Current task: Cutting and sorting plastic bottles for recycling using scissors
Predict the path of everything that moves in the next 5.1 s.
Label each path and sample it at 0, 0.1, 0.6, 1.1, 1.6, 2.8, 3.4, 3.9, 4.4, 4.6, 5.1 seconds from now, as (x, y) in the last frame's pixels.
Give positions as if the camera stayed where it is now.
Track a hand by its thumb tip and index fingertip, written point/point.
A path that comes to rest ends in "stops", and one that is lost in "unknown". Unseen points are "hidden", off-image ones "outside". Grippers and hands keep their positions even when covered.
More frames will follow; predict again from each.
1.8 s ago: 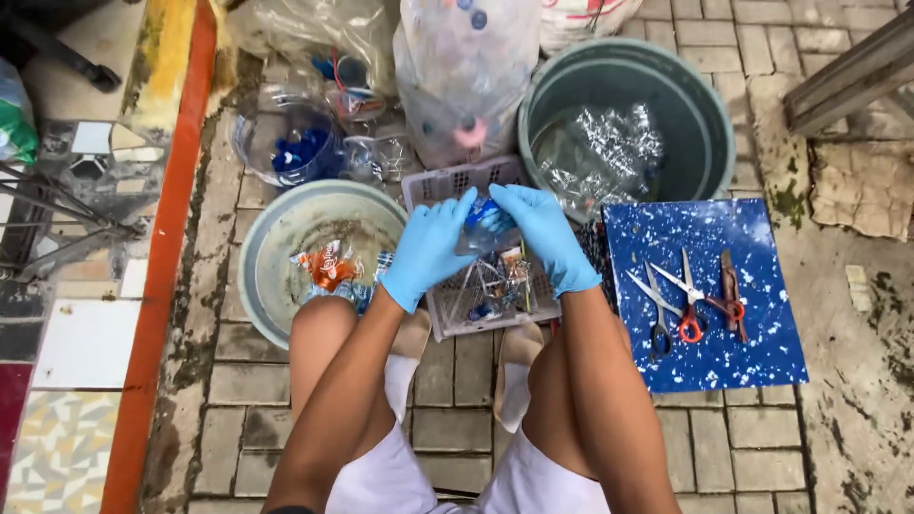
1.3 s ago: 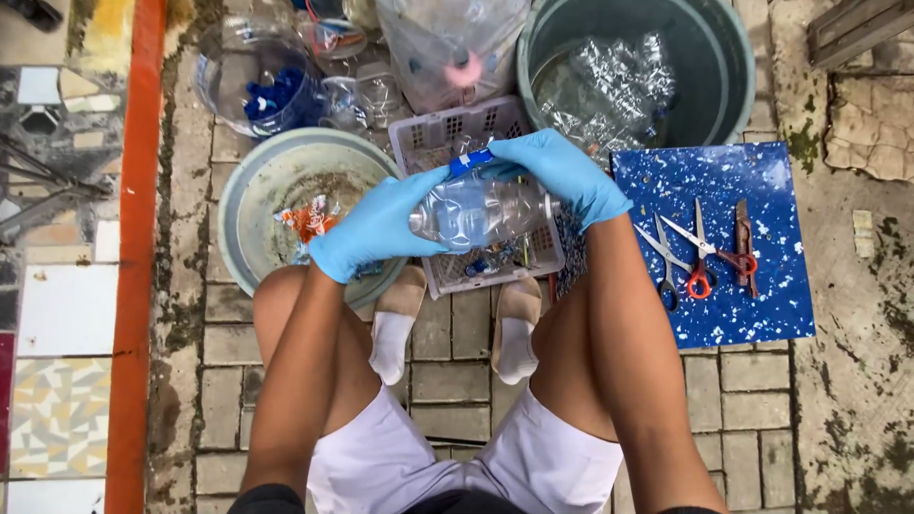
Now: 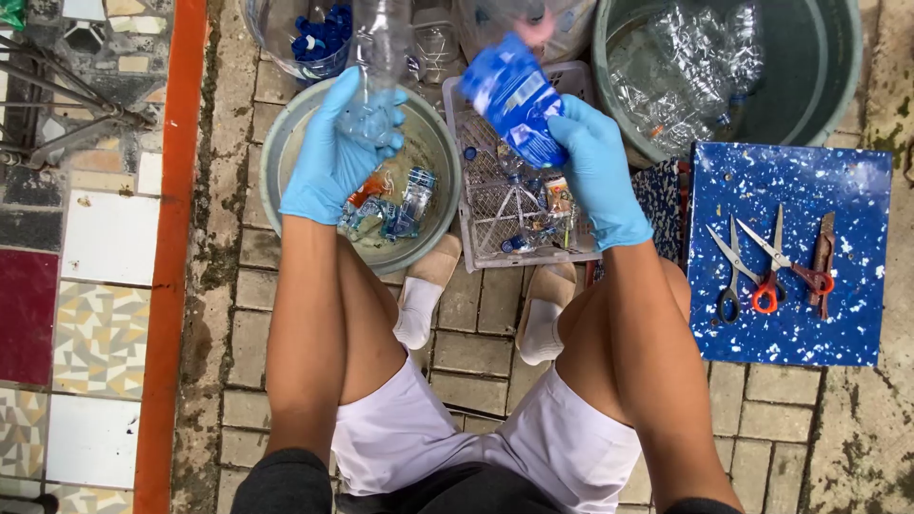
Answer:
clear Pocari Sweat bottle: (376, 64) (356, 61) (354, 56) (372, 55) (454, 45) hidden hidden hidden hidden hidden hidden
blue Pocari Sweat label: (514, 100) (511, 95) (425, 188) hidden hidden (395, 227) stops
clear Aqua bottle with blue neck: hidden hidden hidden hidden hidden hidden (526, 220) (549, 200) (568, 170) (560, 170) (541, 204)
colorful Aqua label: hidden hidden hidden hidden hidden hidden hidden (552, 201) (577, 175) hidden hidden
blue bottle cap: hidden hidden hidden hidden hidden hidden hidden (518, 200) (554, 145) (566, 145) (557, 170)
left hand: (354, 71)/(394, 89) (343, 73)/(382, 82) (372, 75)/(369, 77) (393, 67)/(374, 59) (486, 82)/(439, 49) (569, 182)/(564, 188) (531, 252)/(513, 239) (534, 209)/(520, 201) (562, 163)/(557, 144) (563, 169)/(570, 139) (542, 188)/(543, 175)
right hand: (548, 124)/(546, 124) (531, 124)/(532, 139) (420, 172)/(416, 164) (394, 153)/(402, 173) (465, 107)/(464, 74) (717, 85)/(685, 87) (747, 90)/(720, 130) (745, 97)/(717, 128) (617, 127)/(610, 124) (553, 161)/(565, 143) (544, 164)/(564, 182)

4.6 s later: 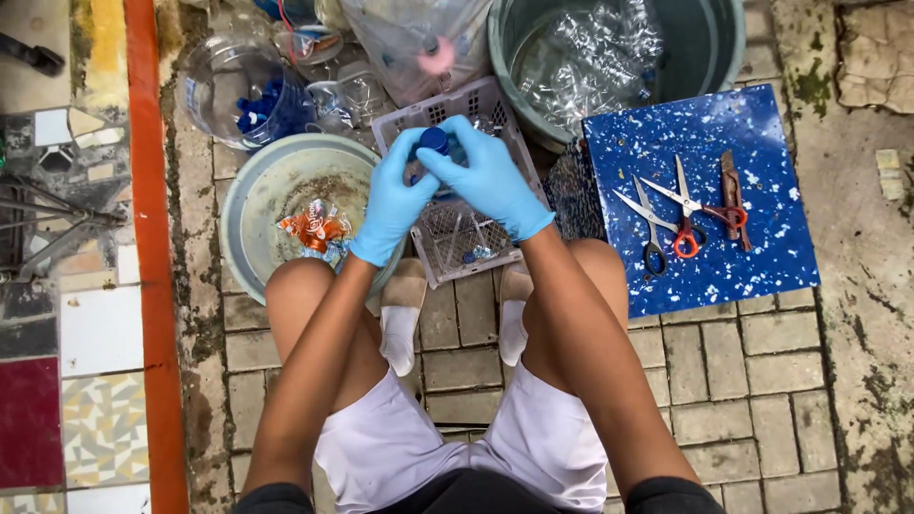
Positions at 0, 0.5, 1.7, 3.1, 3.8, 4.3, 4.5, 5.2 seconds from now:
clear Aqua bottle with blue neck: (444, 164) (438, 198) (324, 223) (419, 171) (417, 159) (414, 161) (413, 173) (398, 165)
colorful Aqua label: hidden hidden (324, 215) (412, 172) (420, 156) (412, 149) (411, 151) (389, 148)
blue bottle cap: (433, 140) (431, 163) hidden hidden hidden hidden hidden hidden
left hand: (442, 162)/(437, 134) (433, 184)/(428, 172) (303, 170)/(296, 178) (400, 123)/(416, 127) (424, 135)/(414, 120) (408, 137)/(406, 115) (407, 136)/(421, 123) (350, 117)/(400, 122)
right hand: (420, 155)/(432, 139) (416, 160)/(442, 172) (412, 218)/(444, 211) (396, 209)/(420, 182) (420, 207)/(444, 174) (415, 215)/(436, 170) (430, 197)/(444, 156) (417, 192)/(413, 193)

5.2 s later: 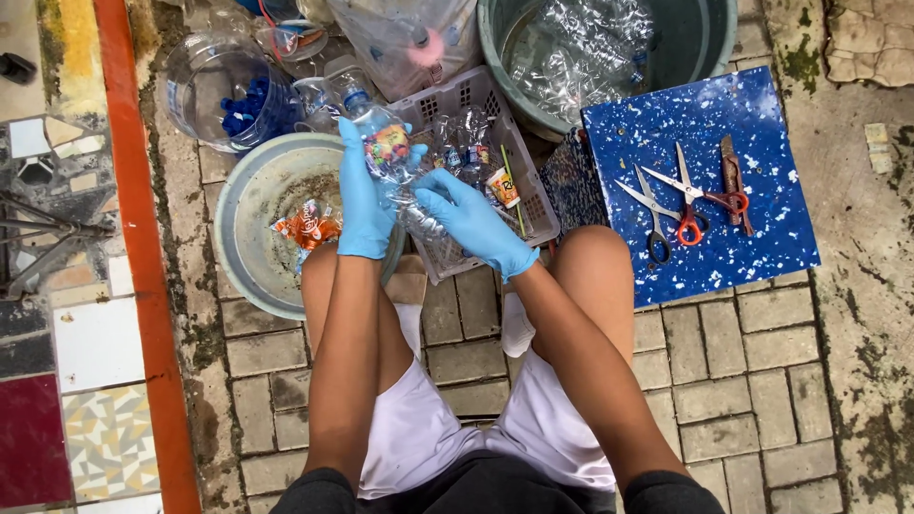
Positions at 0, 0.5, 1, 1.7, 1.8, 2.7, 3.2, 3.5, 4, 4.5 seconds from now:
clear Aqua bottle with blue neck: (396, 164) (400, 163) (403, 146) (418, 146) (417, 150) (407, 156) (422, 164) (432, 163) (457, 164) (414, 155)
colorful Aqua label: (387, 148) (389, 146) (393, 125) (404, 133) (402, 135) (392, 141) (410, 148) (421, 146) (448, 144) (404, 137)
black-handled scissors: (654, 216) (654, 216) (654, 216) (654, 216) (654, 216) (653, 201) (677, 181) (694, 178) (702, 154) (465, 205)
left hand: (346, 119)/(396, 120) (344, 123)/(398, 120) (396, 135)/(420, 128) (432, 153)/(444, 145) (427, 157)/(437, 151) (421, 159)/(433, 155) (438, 168)/(451, 168) (446, 166)/(448, 158) (471, 162)/(482, 168) (426, 146)/(434, 152)
right hand: (418, 193)/(413, 193) (428, 186)/(424, 191) (488, 157)/(481, 154) (672, 236)/(693, 212) (657, 239)/(678, 217) (657, 242)/(679, 215) (659, 218)/(688, 201) (674, 213)/(701, 195) (679, 183)/(684, 161) (451, 248)/(457, 207)

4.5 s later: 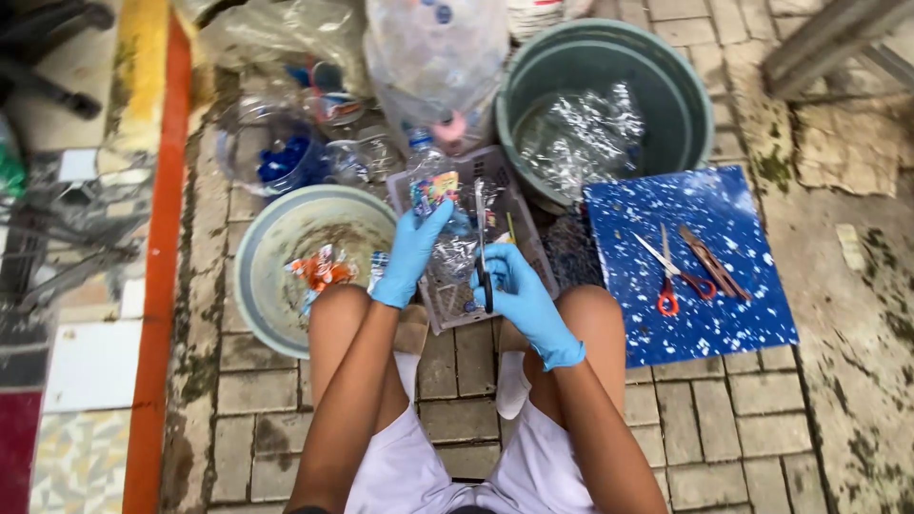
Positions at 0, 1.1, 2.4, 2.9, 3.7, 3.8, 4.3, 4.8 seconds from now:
clear Aqua bottle with blue neck: (443, 208) (457, 227) (451, 220) (447, 220) (451, 221) stops
colorful Aqua label: (436, 193) (458, 210) (452, 205) (446, 206) (450, 208) stops
left hand: (454, 201)/(459, 208) (476, 225)/(463, 201) (452, 202)/(458, 205) (442, 210)/(448, 218) (447, 211)/(455, 212) stops
right hand: (468, 290)/(477, 254) (477, 284)/(478, 262) (475, 281)/(478, 286) stops

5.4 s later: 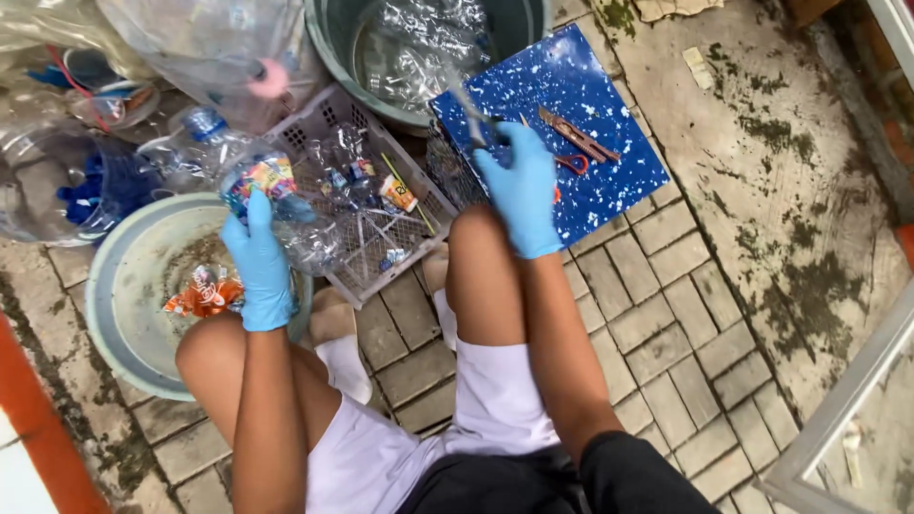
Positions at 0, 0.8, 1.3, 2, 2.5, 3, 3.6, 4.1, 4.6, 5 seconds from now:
clear Aqua bottle with blue neck: (270, 193) (286, 191) (290, 199) (282, 211) (283, 213) (254, 224) (306, 210) (316, 231) (274, 222) (275, 236)
colorful Aqua label: (261, 180) (284, 181) (288, 181) (294, 181) (325, 187) (331, 176) (371, 164) (360, 188) (382, 161) (336, 170)
black-handled scissors: (476, 121) (531, 156) stops
left hand: (260, 195)/(272, 209) (284, 192)/(287, 186) (293, 188)/(281, 175) (261, 187)/(255, 177) (291, 193)/(279, 182) (239, 213)/(288, 176) (319, 217)/(304, 175) (345, 233)/(320, 184) (259, 229)/(283, 175) (274, 235)/(285, 206)
right hand: (474, 152)/(492, 128) (543, 177)/(542, 175) (336, 144)/(362, 153) (299, 185)/(306, 216) (341, 171)/(334, 189) (368, 151)/(375, 165) (392, 134)/(393, 155) (378, 145)/(385, 164) (405, 130)/(397, 146) (356, 149)/(352, 146)

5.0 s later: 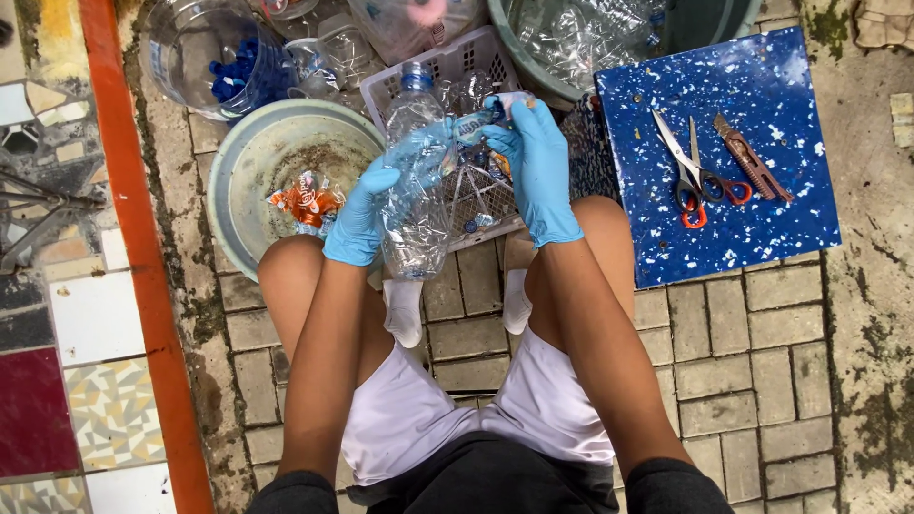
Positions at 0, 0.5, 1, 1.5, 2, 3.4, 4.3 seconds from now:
clear Aqua bottle with blue neck: (416, 171) (376, 199) (333, 183) (293, 166) (299, 149) (456, 56) (611, 27)
colorful Aqua label: (486, 120) (424, 128) (380, 137) (319, 150) (266, 162) hidden hidden
left hand: (416, 170)/(432, 144) (376, 204)/(394, 151) (334, 189)/(337, 144) (310, 169)/(278, 131) (224, 169)/(244, 152) (290, 180)/(289, 170) (430, 189)/(421, 166)
right hand: (514, 103)/(510, 99) (441, 116)/(435, 133) (394, 127)/(378, 136) (318, 198)/(326, 170) (325, 163)/(325, 165) (468, 72)/(469, 72) (590, 52)/(572, 49)

